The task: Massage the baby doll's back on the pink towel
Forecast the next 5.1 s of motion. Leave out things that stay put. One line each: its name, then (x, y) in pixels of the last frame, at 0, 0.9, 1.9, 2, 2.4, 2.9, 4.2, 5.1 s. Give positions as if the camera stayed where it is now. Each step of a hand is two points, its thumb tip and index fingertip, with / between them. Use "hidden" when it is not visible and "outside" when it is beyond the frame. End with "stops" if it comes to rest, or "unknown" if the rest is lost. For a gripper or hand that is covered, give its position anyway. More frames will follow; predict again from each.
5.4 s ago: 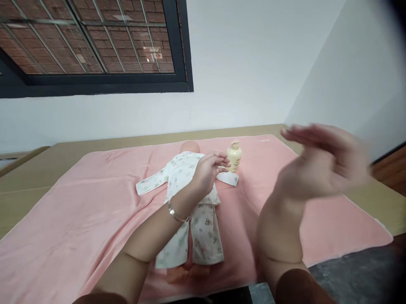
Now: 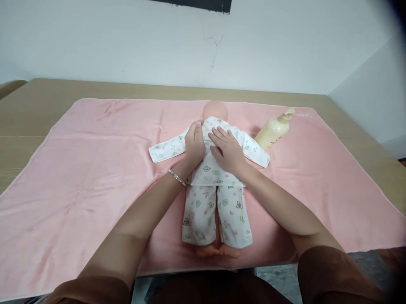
left hand: (199, 121)/(206, 122) (200, 124)/(208, 125) (211, 131)/(210, 127) (215, 131)/(212, 126) (217, 132)/(214, 130) (213, 130)/(213, 125) (212, 132)/(213, 125) (212, 131)/(209, 124)
right hand: (212, 144)/(207, 132) (212, 143)/(209, 130) (219, 133)/(220, 126) (220, 132)/(220, 124) (222, 134)/(218, 125) (217, 132)/(218, 122) (221, 135)/(217, 123) (222, 135)/(219, 122)

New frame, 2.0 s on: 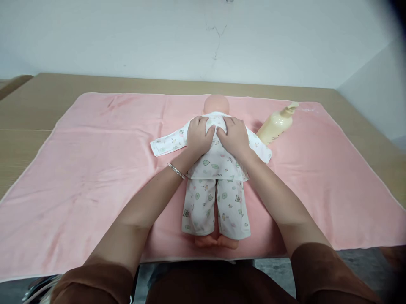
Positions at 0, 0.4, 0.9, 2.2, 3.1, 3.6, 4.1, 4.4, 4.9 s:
left hand: (215, 125)/(212, 121) (217, 127)/(215, 125) (214, 125)/(213, 120) (212, 127)/(213, 120) (212, 126)/(210, 119) (205, 124)/(211, 116) (204, 124)/(208, 116) (204, 123)/(207, 117) (213, 127)/(210, 119)
right hand: (220, 127)/(221, 118) (222, 129)/(219, 120) (217, 127)/(219, 116) (222, 130)/(218, 118) (222, 130)/(220, 117) (215, 134)/(213, 117) (214, 135)/(215, 116) (216, 133)/(221, 117) (263, 114)/(261, 98)

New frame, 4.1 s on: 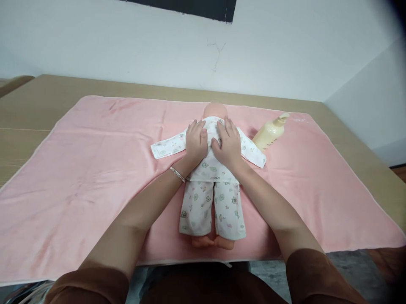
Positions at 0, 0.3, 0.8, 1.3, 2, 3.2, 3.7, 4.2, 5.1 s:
left hand: (204, 129)/(207, 122) (204, 128)/(207, 123) (212, 132)/(209, 125) (260, 108)/(270, 114) (228, 126)/(244, 130) (197, 114)/(228, 98) unknown
right hand: (213, 139)/(214, 122) (214, 138)/(219, 123) (258, 122)/(256, 108) (281, 129)/(274, 110) (252, 121)/(251, 106) (195, 220)/(220, 147) (243, 170)/(301, 94) (174, 197)/(181, 124) (210, 135)/(211, 123)

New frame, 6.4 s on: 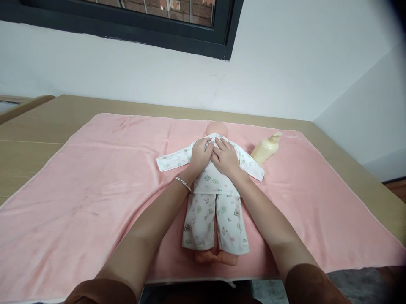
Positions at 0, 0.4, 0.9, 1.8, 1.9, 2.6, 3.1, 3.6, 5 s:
right hand: (212, 153)/(209, 145) (222, 151)/(219, 144) (220, 148)/(221, 139) stops

